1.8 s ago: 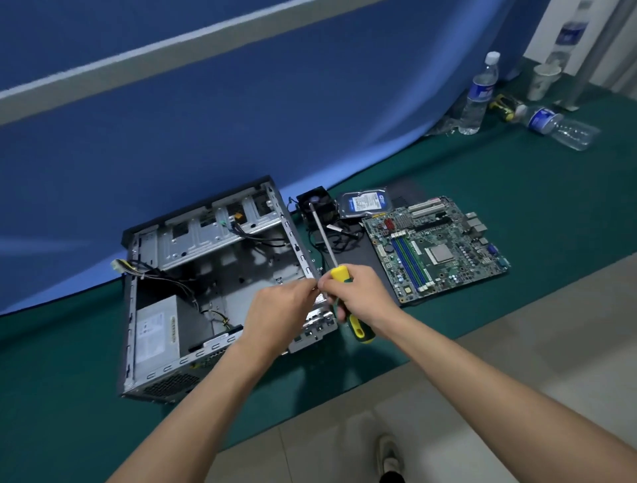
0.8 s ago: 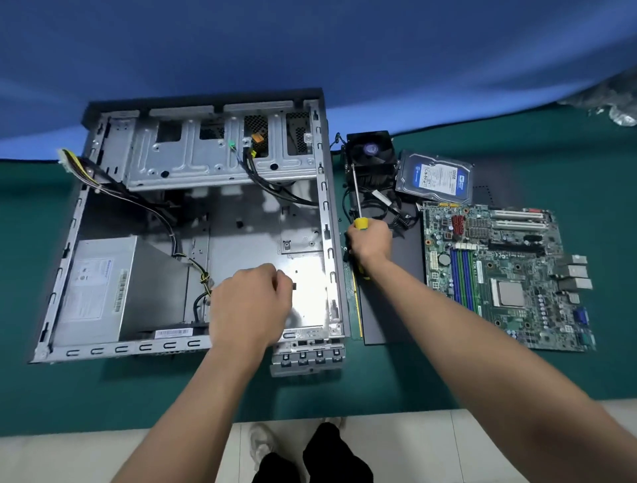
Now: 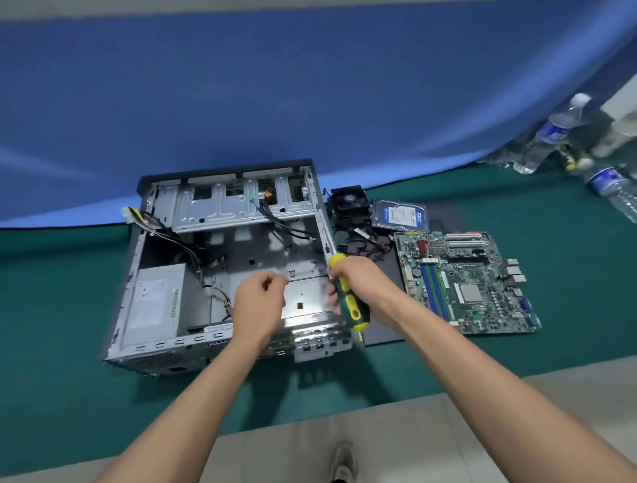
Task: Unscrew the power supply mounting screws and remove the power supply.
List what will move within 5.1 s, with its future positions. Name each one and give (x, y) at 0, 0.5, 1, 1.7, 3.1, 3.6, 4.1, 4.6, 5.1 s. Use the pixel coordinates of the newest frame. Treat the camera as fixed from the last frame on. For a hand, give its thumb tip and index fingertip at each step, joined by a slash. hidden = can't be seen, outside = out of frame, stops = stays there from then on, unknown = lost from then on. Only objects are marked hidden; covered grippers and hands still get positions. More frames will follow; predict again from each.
yellow and green screwdriver: (339, 267) (174, 415) (133, 456) (125, 449) (117, 460) (118, 458) (110, 457) (91, 464) (108, 462)
left hand: (280, 275)/(290, 287) (149, 350)/(163, 350) (117, 387)/(121, 368) (117, 379)/(119, 369) (121, 376)/(122, 364) (123, 375)/(123, 365) (120, 372)/(127, 366) (123, 381)/(122, 393) (117, 380)/(131, 390)
right hand: (328, 272)/(326, 276) (158, 410)/(165, 439) (115, 451)/outside (112, 445)/outside (112, 451)/outside (116, 444)/outside (108, 445)/outside (78, 452)/(58, 478) (85, 458)/(74, 482)

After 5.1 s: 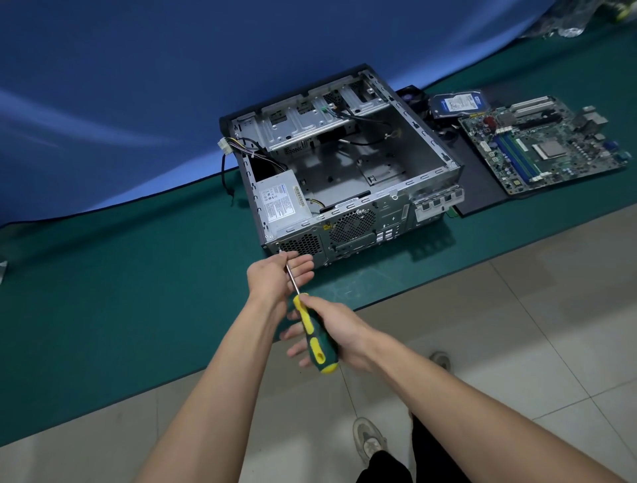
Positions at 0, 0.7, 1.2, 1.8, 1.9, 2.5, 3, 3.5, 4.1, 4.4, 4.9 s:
yellow and green screwdriver: (303, 308) (301, 307) (300, 306) (309, 302) (309, 304) (308, 305) (309, 302) (325, 296) (424, 196) (488, 133) (503, 125)
small silver screw: (281, 251) (280, 251) (280, 251) (281, 250) (280, 250) (281, 253) (279, 246) (329, 219) (397, 182) (435, 162) (461, 152)
left hand: (282, 256)/(298, 258) (295, 264)/(299, 270) (289, 262)/(302, 265) (293, 254)/(305, 261) (296, 257)/(301, 265) (287, 255)/(300, 258) (282, 249)/(285, 248) (282, 246)/(285, 246) (380, 211)/(375, 215) (450, 147)/(438, 146) (455, 122)/(451, 129)
right hand: (291, 300)/(287, 320) (282, 307)/(300, 315) (290, 302)/(287, 323) (294, 307)/(297, 325) (294, 308)/(301, 323) (297, 302)/(297, 319) (294, 302)/(309, 314) (313, 299)/(333, 295) (389, 197)/(402, 218) (448, 147)/(455, 154) (475, 137)/(479, 137)

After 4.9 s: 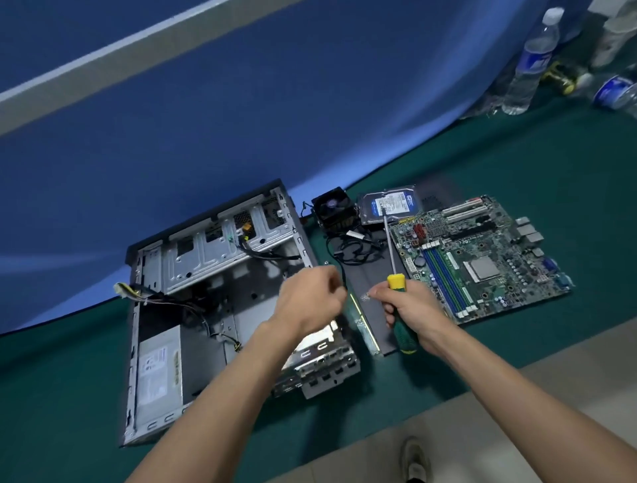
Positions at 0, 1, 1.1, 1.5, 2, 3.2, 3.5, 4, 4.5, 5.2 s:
yellow and green screwdriver: (397, 283) (344, 259) (349, 254) (361, 259) (235, 449) outside outside outside outside outside
left hand: (341, 282)/(339, 288) (319, 260)/(319, 271) (318, 260)/(320, 272) (317, 256)/(323, 274) (189, 393)/(203, 392) (238, 444)/(238, 438) (238, 443)/(237, 444) (243, 428)/(239, 437) (241, 442)/(240, 456) (235, 440)/(239, 450)
right hand: (369, 295)/(370, 297) (342, 264)/(344, 268) (339, 257)/(345, 268) (350, 260)/(344, 268) (224, 438)/(237, 473) outside outside outside outside outside

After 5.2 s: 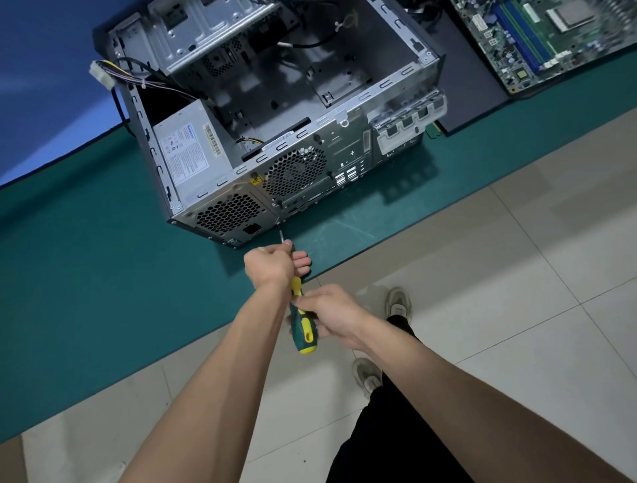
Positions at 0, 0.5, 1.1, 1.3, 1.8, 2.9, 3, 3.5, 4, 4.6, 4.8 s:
yellow and green screwdriver: (297, 289) (301, 285) (300, 285) (298, 288) (294, 290) (305, 281) (303, 282) (308, 279) (327, 267) (370, 209) (425, 136)
small silver screw: (281, 230) (281, 230) (281, 229) (280, 228) (280, 230) (282, 230) (283, 229) (283, 229) (300, 210) (332, 173) (348, 155)
left hand: (286, 245)/(293, 251) (291, 248)/(298, 253) (297, 249)/(294, 266) (289, 257)/(296, 262) (285, 256)/(295, 262) (291, 252)/(299, 256) (291, 252)/(303, 258) (289, 247)/(293, 247) (283, 229)/(286, 228) (320, 207)/(334, 211) (339, 157)/(352, 179)
right hand: (290, 299)/(290, 310) (290, 292)/(289, 300) (282, 296)/(298, 303) (284, 300)/(284, 307) (286, 316)/(286, 318) (289, 289)/(289, 305) (301, 285)/(291, 301) (297, 292)/(313, 294) (329, 270)/(341, 263) (332, 217)/(345, 244) (357, 154)/(352, 183)

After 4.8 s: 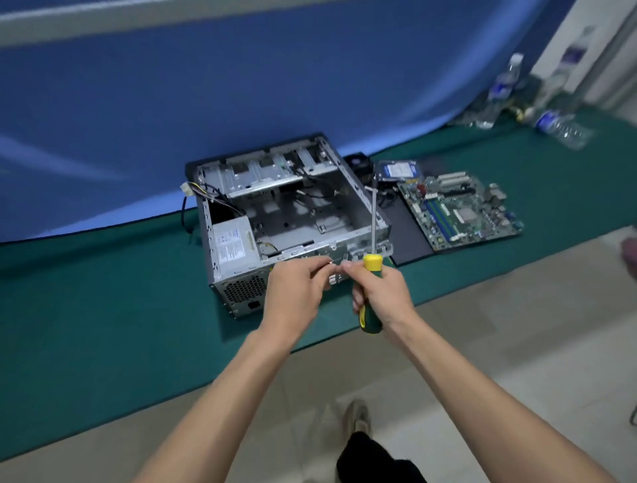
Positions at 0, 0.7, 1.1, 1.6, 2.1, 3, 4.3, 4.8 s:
yellow and green screwdriver: (372, 262) (422, 180) (393, 186) (358, 199) (393, 178) (299, 322) (261, 359) (258, 359)
small silver screw: (335, 264) (396, 189) (377, 196) hidden hidden hidden hidden hidden
left hand: (333, 264)/(337, 275) (364, 186)/(369, 187) (359, 180)/(364, 185) (358, 182)/(361, 190) (360, 177)/(364, 186) (260, 283)/(275, 286) (244, 322)/(239, 317) (244, 320)/(241, 315)
right hand: (341, 264)/(337, 277) (397, 190)/(402, 191) (377, 196)/(380, 194) (355, 205)/(357, 209) (381, 183)/(382, 188) (293, 313)/(300, 339) (261, 350)/(257, 371) (262, 349)/(251, 374)

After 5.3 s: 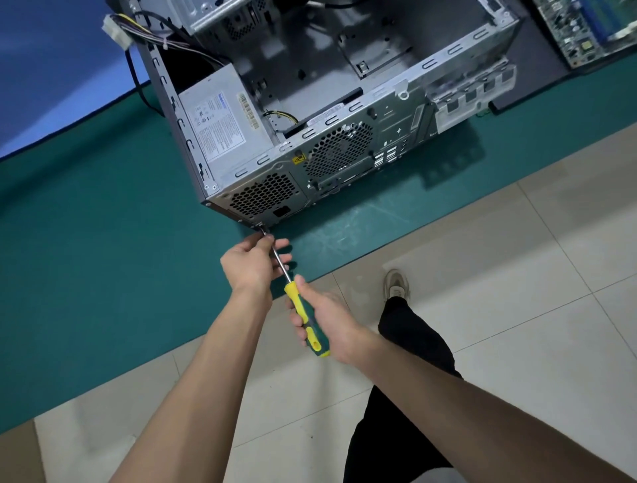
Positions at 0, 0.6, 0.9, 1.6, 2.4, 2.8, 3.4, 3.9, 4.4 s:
yellow and green screwdriver: (294, 292) (288, 295) (284, 298) (295, 292) (296, 292) (293, 294) (290, 293) (297, 291) (316, 276)
left hand: (269, 238)/(270, 236) (277, 241)/(286, 243) (268, 242)/(286, 246) (279, 247)/(288, 254) (274, 245)/(290, 254) (276, 246)/(290, 252) (282, 247)/(285, 257) (273, 249)/(284, 248) (267, 230)/(268, 231)
right hand: (295, 274)/(289, 307) (272, 305)/(287, 313) (276, 307)/(274, 320) (274, 309)/(284, 316) (287, 305)/(287, 314) (284, 308)/(280, 314) (278, 301)/(292, 308) (286, 291)/(282, 306) (304, 281)/(320, 280)

